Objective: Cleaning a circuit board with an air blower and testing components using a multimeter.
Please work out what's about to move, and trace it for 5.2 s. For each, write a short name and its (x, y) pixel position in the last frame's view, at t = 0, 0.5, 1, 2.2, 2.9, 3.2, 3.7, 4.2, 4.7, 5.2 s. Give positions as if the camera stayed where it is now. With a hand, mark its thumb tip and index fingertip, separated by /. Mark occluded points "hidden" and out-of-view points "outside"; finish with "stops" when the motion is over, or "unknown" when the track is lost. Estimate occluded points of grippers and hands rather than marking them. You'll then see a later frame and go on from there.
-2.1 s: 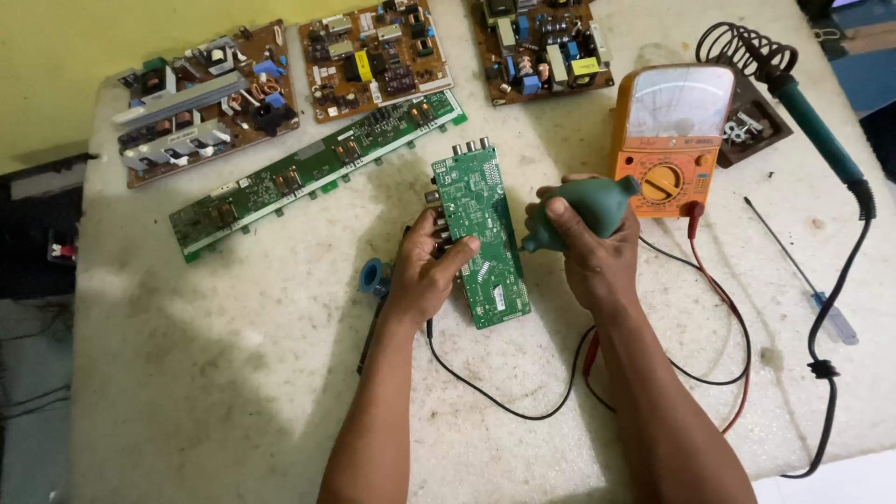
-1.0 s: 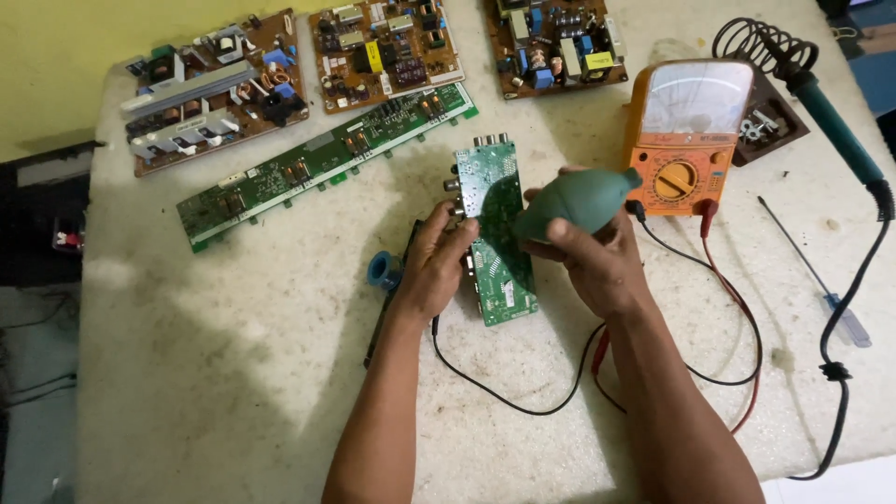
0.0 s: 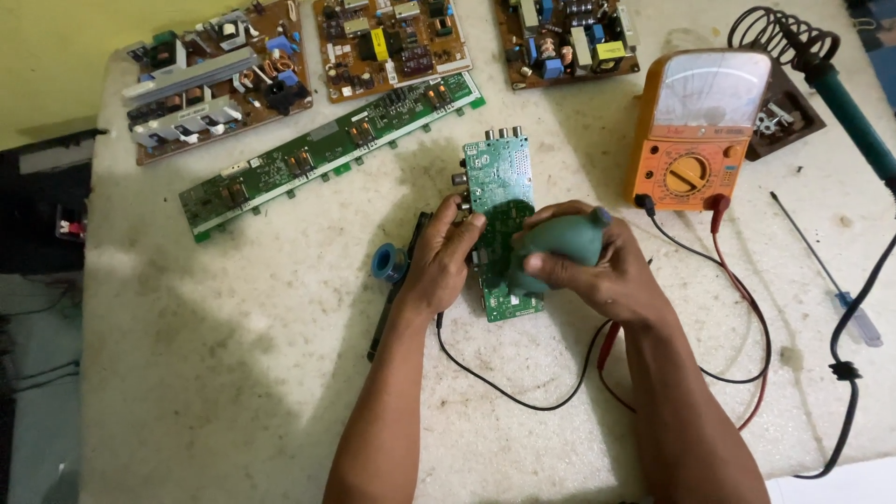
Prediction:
small green circuit board with ports: (503, 227) (502, 229) (504, 226) (497, 236) (503, 240) (504, 241) (499, 245) (500, 253) (508, 262) (501, 244)
green rubber air blower: (559, 248) (576, 227) (578, 208) (600, 188) (598, 189) (610, 190) (603, 194) (613, 178) (617, 175) (607, 194)
left hand: (477, 217)/(463, 191) (484, 212)/(487, 186) (484, 220)/(474, 182) (479, 209)/(491, 217) (486, 213)/(497, 210) (490, 212)/(499, 220) (486, 230)/(487, 218) (494, 224)/(487, 224) (507, 226)/(496, 228) (493, 219)/(485, 181)
right hand: (525, 271)/(528, 228) (534, 236)/(549, 194) (546, 200)/(564, 165) (583, 192)/(610, 148) (572, 181)/(593, 142) (605, 185)/(609, 149) (599, 193)/(603, 153) (592, 168)/(617, 132) (594, 159)/(622, 127) (631, 176)/(596, 146)

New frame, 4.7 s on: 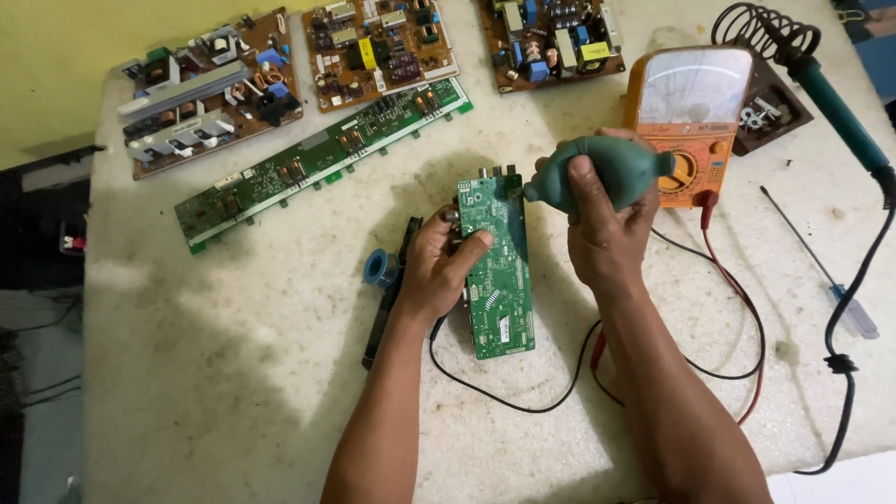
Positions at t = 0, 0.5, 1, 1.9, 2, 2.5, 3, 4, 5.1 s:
small green circuit board with ports: (496, 265) (488, 247) (462, 234) (480, 253) (482, 252) (477, 250) stops
green rubber air blower: (598, 175) (591, 194) (525, 252) (575, 174) (567, 172) (568, 194) (561, 205) (539, 241) (546, 227)
left hand: (493, 229)/(482, 232) (479, 223)/(470, 185) (439, 213)/(453, 178) (446, 230)/(453, 201) (441, 233)/(448, 203) (442, 227)/(434, 202) (441, 214)/(430, 194) stops
right hand: (574, 160)/(601, 128) (613, 176)/(579, 147) (582, 229)/(532, 188) (564, 166)/(581, 131) (551, 178)/(573, 128) (558, 189)/(558, 151) (542, 206)/(545, 164) (512, 262)/(511, 216) (518, 263)/(531, 190)

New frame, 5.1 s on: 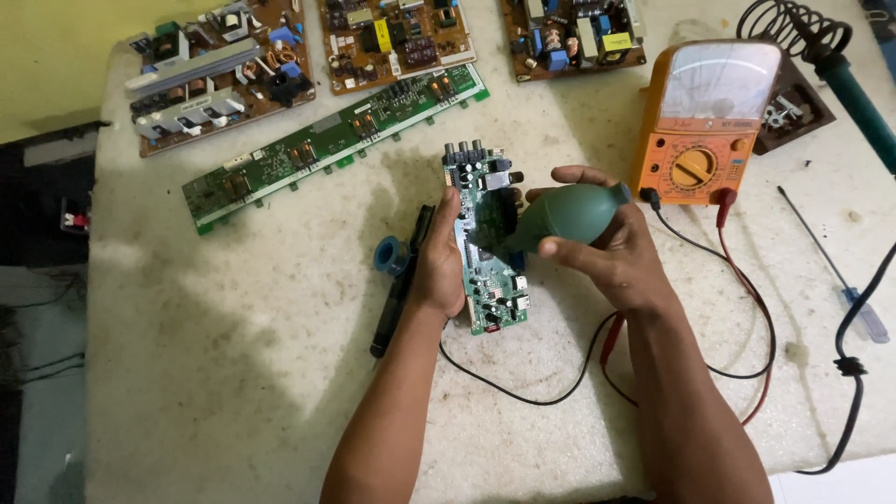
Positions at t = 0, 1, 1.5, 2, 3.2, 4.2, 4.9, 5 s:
small green circuit board with ports: (486, 239) (490, 239) (487, 233) (489, 234) (489, 219) (507, 185) stops
green rubber air blower: (566, 220) (575, 244) (531, 271) (530, 274) (606, 177) stops
left hand: (451, 201)/(446, 177) (454, 205)/(456, 179) (449, 206)/(498, 191) (455, 210)/(460, 188) (435, 206)/(462, 163) (482, 222)/(485, 195) (486, 221)/(496, 200) (483, 221)/(491, 197)
right hand: (537, 256)/(552, 182) (578, 218)/(567, 229) (507, 267)/(513, 268) (513, 265)/(513, 268) (514, 235)/(496, 243) (543, 193)/(517, 181) (545, 192)/(521, 171) (539, 193)/(520, 172)

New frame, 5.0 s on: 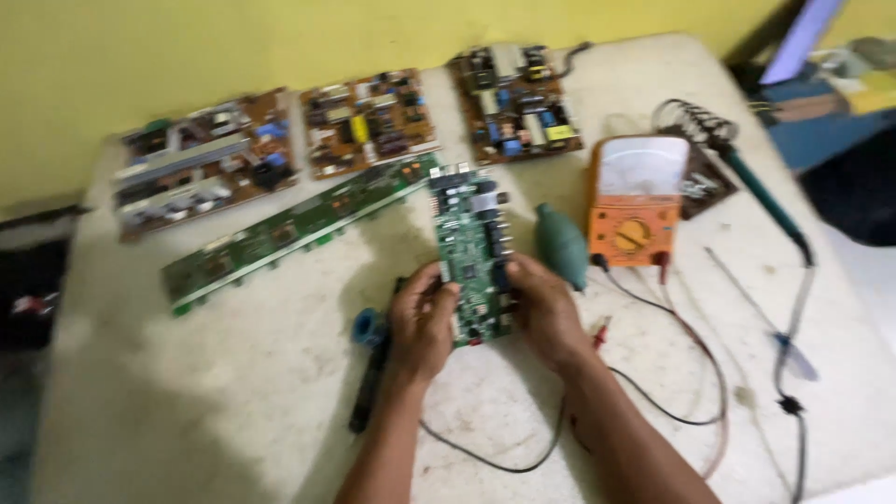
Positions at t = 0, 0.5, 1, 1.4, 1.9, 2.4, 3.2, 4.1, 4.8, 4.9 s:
right hand: (503, 263)/(485, 244) (510, 264)/(488, 243) (504, 259)/(482, 236) (509, 262)/(485, 238) (502, 265)/(482, 243) (508, 265)/(486, 247) (510, 268)/(498, 253) (518, 274)/(493, 243) stops

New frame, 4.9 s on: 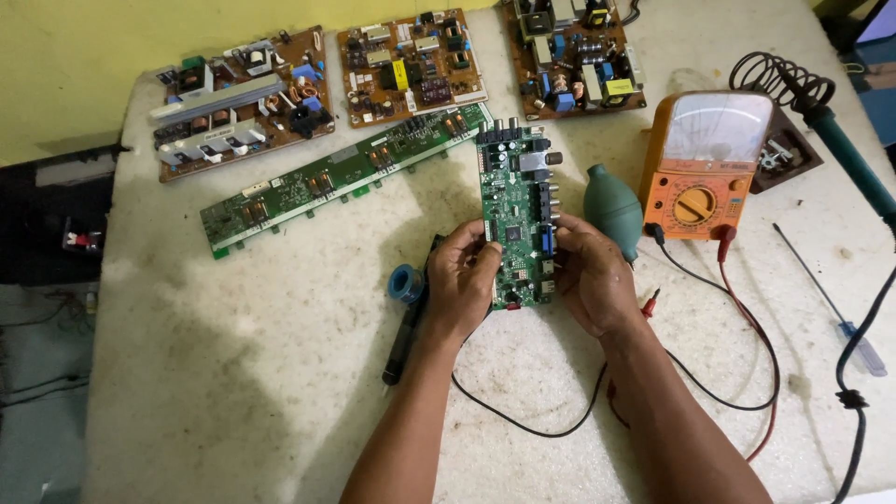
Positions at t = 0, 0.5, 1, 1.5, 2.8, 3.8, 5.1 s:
small green circuit board with ports: (518, 217) (517, 221) (531, 244) (520, 250) stops
black multimeter probe: hidden (485, 311) (474, 311) (472, 309) (481, 278) stops
red multimeter probe: (650, 307) (650, 307) (650, 307) (650, 307) (596, 317) (616, 294) (601, 300)
blue solder wire spool: (406, 284) (406, 284) (391, 269) stops
left hand: (494, 251)/(501, 234) (497, 250)/(502, 234) (479, 332)/(480, 300) (473, 281)/(487, 269) (505, 282)/(508, 272) (495, 274)/(499, 268) (503, 274)/(502, 267)
right hand: (565, 242)/(540, 208) (545, 240)/(535, 210) (560, 240)/(560, 221) (648, 315)/(625, 287) (567, 309)/(580, 299) (593, 294)/(605, 283) (572, 293)/(582, 290)

